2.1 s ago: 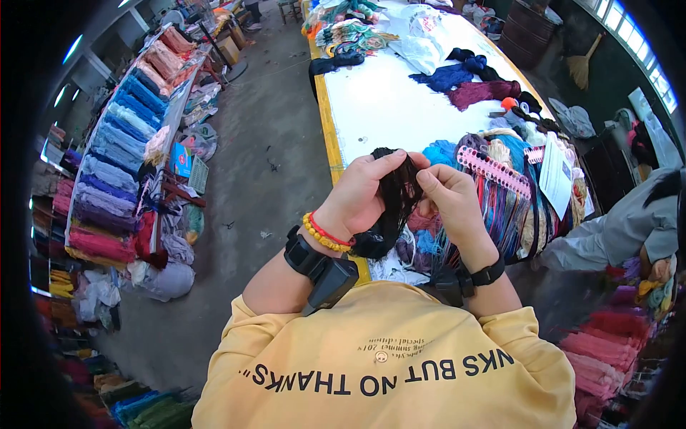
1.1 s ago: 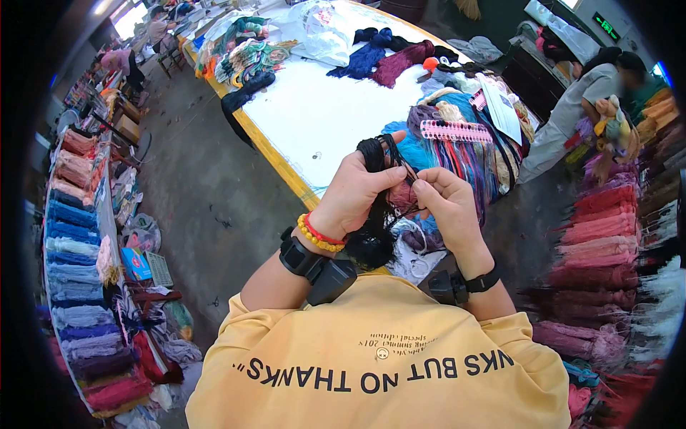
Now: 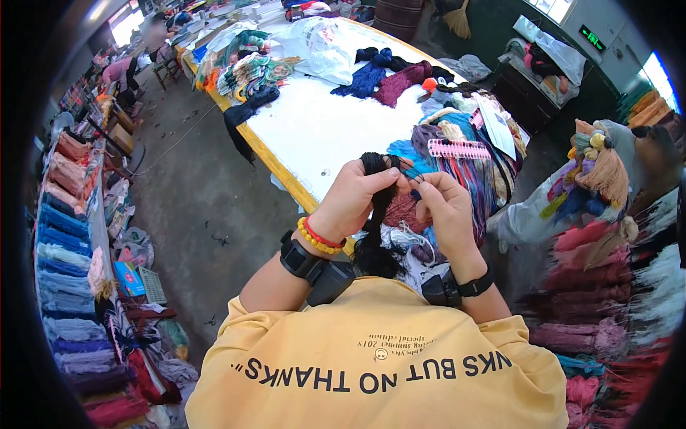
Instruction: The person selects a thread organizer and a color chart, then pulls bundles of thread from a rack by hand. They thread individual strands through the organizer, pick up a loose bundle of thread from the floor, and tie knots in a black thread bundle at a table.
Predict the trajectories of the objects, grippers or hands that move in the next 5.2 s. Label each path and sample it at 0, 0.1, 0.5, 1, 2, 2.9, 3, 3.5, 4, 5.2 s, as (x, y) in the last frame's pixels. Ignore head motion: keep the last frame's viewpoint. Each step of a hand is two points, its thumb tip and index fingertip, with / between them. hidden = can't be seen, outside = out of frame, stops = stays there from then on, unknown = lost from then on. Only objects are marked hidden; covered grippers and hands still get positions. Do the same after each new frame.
black thread bundle: (376, 212) (378, 212) (388, 196) (386, 197) (402, 198) (376, 219) (368, 228) (466, 157) (515, 134) (478, 159)
thin bunch of black strands: hidden hidden (441, 160) (428, 165) (443, 181) (550, 184) (551, 197) (614, 203) (571, 182) (523, 118)
left hand: (396, 170)/(406, 163) (396, 168)/(406, 166) (399, 140)/(418, 154) (410, 153)/(417, 155) (431, 159)/(429, 173) (305, 170)/(310, 176) (288, 170)/(294, 175) (462, 61)/(470, 66) (506, 105)/(511, 107) (490, 128)/(489, 129)
right hand: (423, 184)/(417, 188) (432, 177)/(420, 180) (438, 167)/(428, 166) (416, 166)/(412, 165) (441, 183)/(444, 177) (590, 172)/(589, 173) (604, 182)/(602, 182) (636, 181)/(634, 181) (595, 162)/(594, 164) (507, 110)/(505, 111)

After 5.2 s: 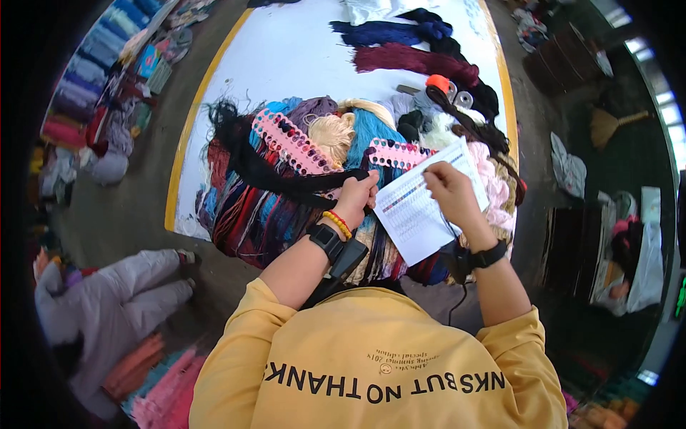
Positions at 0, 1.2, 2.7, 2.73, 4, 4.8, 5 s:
black thread bundle: (273, 177) (292, 179) (299, 180) (300, 179) (281, 197) (216, 251) (199, 307)
thin bunch of black strands: (448, 223) (441, 230) hidden hidden (393, 191) hidden hidden
left hand: (378, 175)/(381, 175) (381, 160)/(383, 165) (377, 179)/(388, 172) (377, 178)/(389, 171) (283, 241)/(289, 256) (163, 318)/(175, 322) (127, 399)/(141, 403)
right hand: (427, 177)/(427, 175) (385, 161)/(387, 158) (393, 180)/(394, 177) (392, 189)/(393, 185) (393, 143)/(400, 143) (408, 134)/(406, 123) (416, 141)/(413, 129)

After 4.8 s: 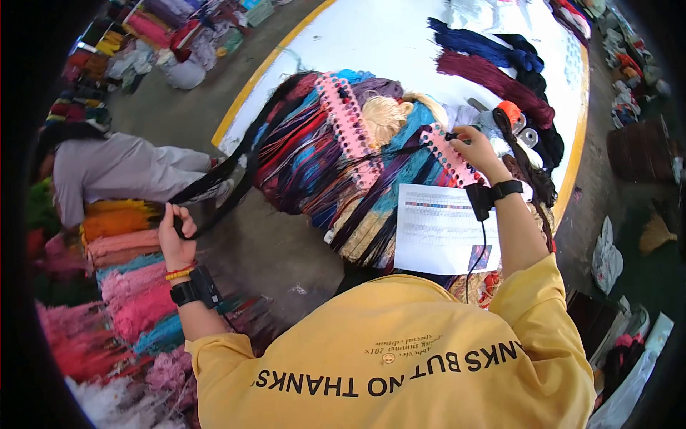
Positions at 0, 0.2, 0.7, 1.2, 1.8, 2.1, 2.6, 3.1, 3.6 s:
black thread bundle: (236, 172) (196, 206) (143, 358) (200, 368) outside outside (470, 406) (493, 421) (489, 411)
pink thread organizer card: (451, 158) (452, 155) (443, 167) (460, 168) stops
left hand: (167, 204)/(174, 212) (100, 247)/(108, 255) unknown
right hand: (454, 142)/(457, 132) (458, 150)/(460, 139) (408, 200)/(406, 186) (208, 374)/(216, 353) (362, 417)/(359, 400) (428, 416)/(448, 413) (455, 404)/(454, 391) (500, 412)/(501, 396) (486, 413)/(481, 406)

